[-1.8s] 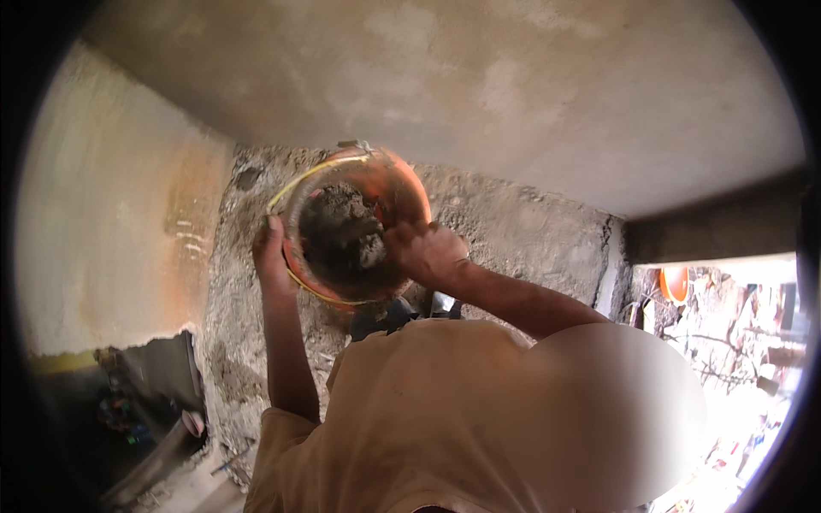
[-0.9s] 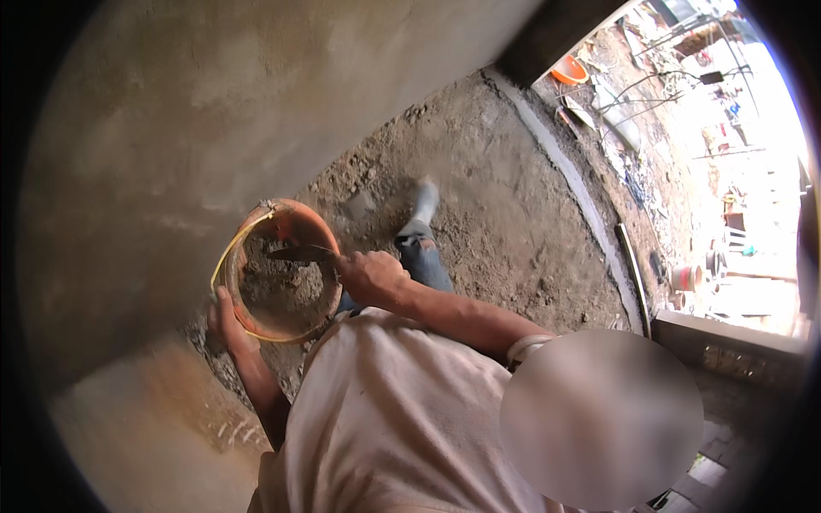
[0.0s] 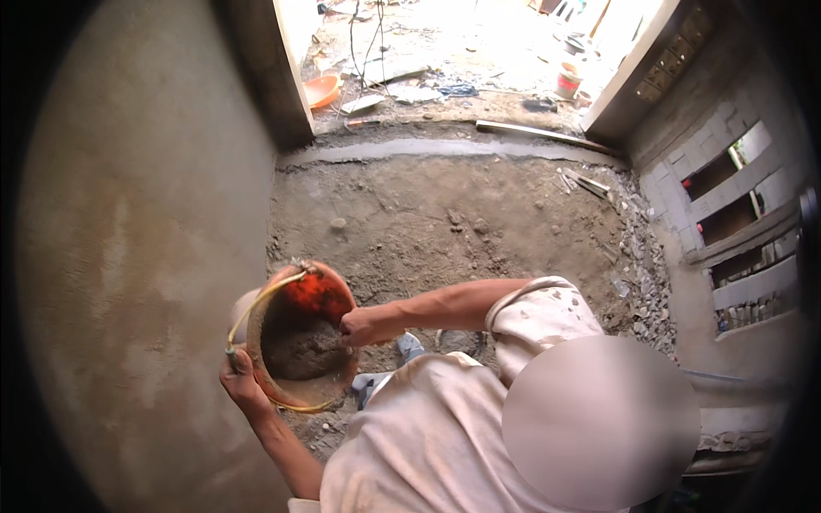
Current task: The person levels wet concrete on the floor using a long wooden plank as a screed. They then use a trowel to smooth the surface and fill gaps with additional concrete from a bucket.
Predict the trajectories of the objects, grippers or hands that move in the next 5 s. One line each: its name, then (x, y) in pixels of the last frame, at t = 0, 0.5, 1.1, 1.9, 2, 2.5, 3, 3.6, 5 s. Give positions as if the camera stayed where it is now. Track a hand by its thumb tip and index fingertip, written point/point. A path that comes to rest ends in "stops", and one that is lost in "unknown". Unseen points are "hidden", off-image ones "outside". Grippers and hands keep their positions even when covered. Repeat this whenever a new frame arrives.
orange bucket with yellow handle: (303, 337) (327, 311) (335, 306) (277, 414) (287, 424) (315, 436) (319, 410) stops
steel trowel with wooden handle: (331, 339) (338, 292) (369, 301) (318, 395) (326, 422) (330, 433) (307, 347) (322, 393) (301, 365)
left hand: (236, 350)/(252, 349) (263, 318)/(273, 311) (274, 306)/(284, 298) (230, 422)/(237, 415) (246, 432)/(253, 425) (291, 459)/(300, 455) (303, 433)/(311, 430) (285, 411)/(289, 411) (284, 426)/(289, 424)
right hand: (346, 345)/(360, 344) (362, 295)/(362, 283) (370, 302)/(381, 303) (335, 395)/(345, 384) (328, 425)/(338, 420) (344, 430)/(355, 429) (319, 352)/(325, 349) (323, 384)/(324, 379) (313, 368)/(318, 366)

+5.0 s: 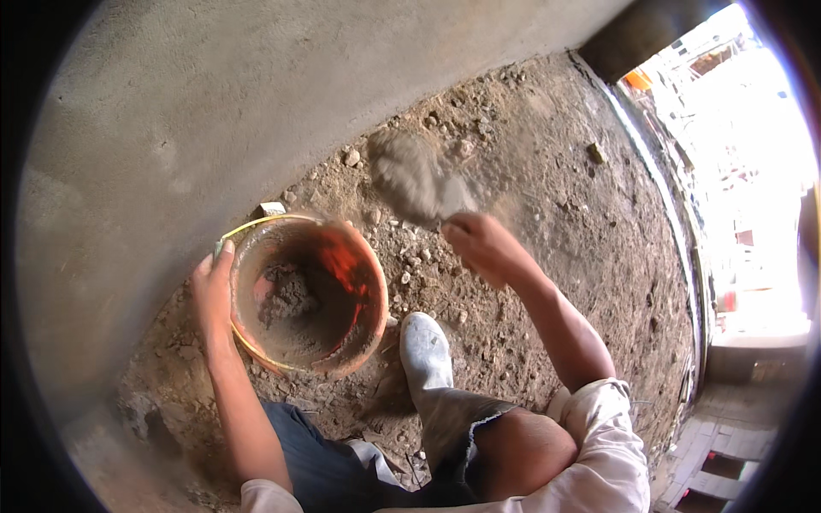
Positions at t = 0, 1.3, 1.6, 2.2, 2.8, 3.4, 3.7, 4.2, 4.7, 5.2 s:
orange bucket with yellow handle: (308, 295) (318, 302) (322, 305) (337, 297) (364, 270) (394, 260) (392, 277) (361, 254) (344, 254) (346, 256)
steel trowel with wooden handle: (430, 199) (436, 182) (389, 146) (445, 195) (452, 216) (402, 258) (395, 269) (359, 295) (499, 256) (530, 271)
left hand: (229, 241)/(239, 248) (233, 264)/(241, 270) (237, 272)/(247, 280) (252, 252)/(256, 258) (289, 216)/(293, 226) (356, 183)/(348, 207) (376, 202)/(364, 226) (285, 193)/(298, 209) (262, 196)/(268, 208) (262, 203)/(262, 210)
right hand: (449, 232)/(448, 239) (420, 198)/(410, 205) (369, 181)/(374, 177) (435, 227)/(440, 230) (460, 278)/(466, 268) (415, 282)/(421, 276) (416, 287)/(422, 292) (382, 324)/(386, 324) (503, 295)/(511, 295) (529, 305)/(534, 305)

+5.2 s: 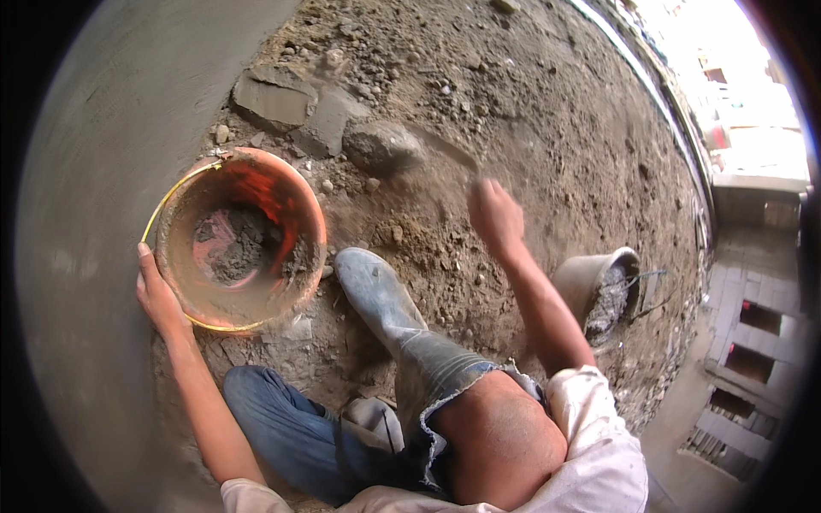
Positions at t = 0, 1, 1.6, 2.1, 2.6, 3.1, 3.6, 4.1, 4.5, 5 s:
orange bucket with yellow handle: (240, 239) (187, 243) (172, 243) (199, 240) (199, 249) (336, 203) (327, 214) (305, 190) (297, 200) (341, 211)
steel trowel with wooden handle: (452, 153) (667, 344) (578, 476) (544, 485) (529, 232) (338, 184) (330, 212) (330, 232) (468, 161) (375, 215)
gray bucket of cement: (598, 294) (612, 296) (505, 450) (482, 459) hidden hidden hidden hidden hidden hidden
left hand: (138, 248)/(154, 246) (136, 275)/(147, 276) (127, 269)/(139, 283) (142, 300)/(160, 302) (169, 302)/(160, 284) (287, 225)/(277, 196) (291, 239)/(271, 195) (221, 187)/(230, 172) (221, 199)/(219, 186) (299, 217)/(277, 181)
right hand: (467, 191)/(474, 188) (662, 328)/(650, 325) (567, 475)/(558, 472) (535, 494)/(537, 496) (547, 285)/(555, 277) (369, 199)/(373, 179) (359, 233)/(366, 230) (379, 261)/(379, 265) (479, 195)/(484, 192) (398, 238)/(410, 244)

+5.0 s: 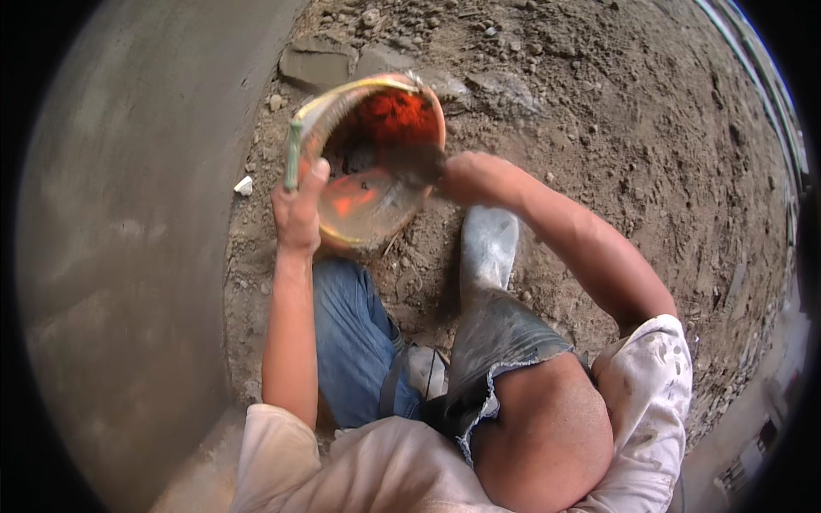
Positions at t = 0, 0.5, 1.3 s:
orange bucket with yellow handle: (368, 162) (357, 148) (372, 150)
steel trowel with wooden handle: (414, 164) (486, 110) (352, 182)
left hand: (321, 170)/(306, 140) (281, 146)/(291, 125) (301, 145)/(305, 122)
right hand: (438, 187)/(455, 193) (519, 153)/(526, 154) (369, 207)/(374, 211)

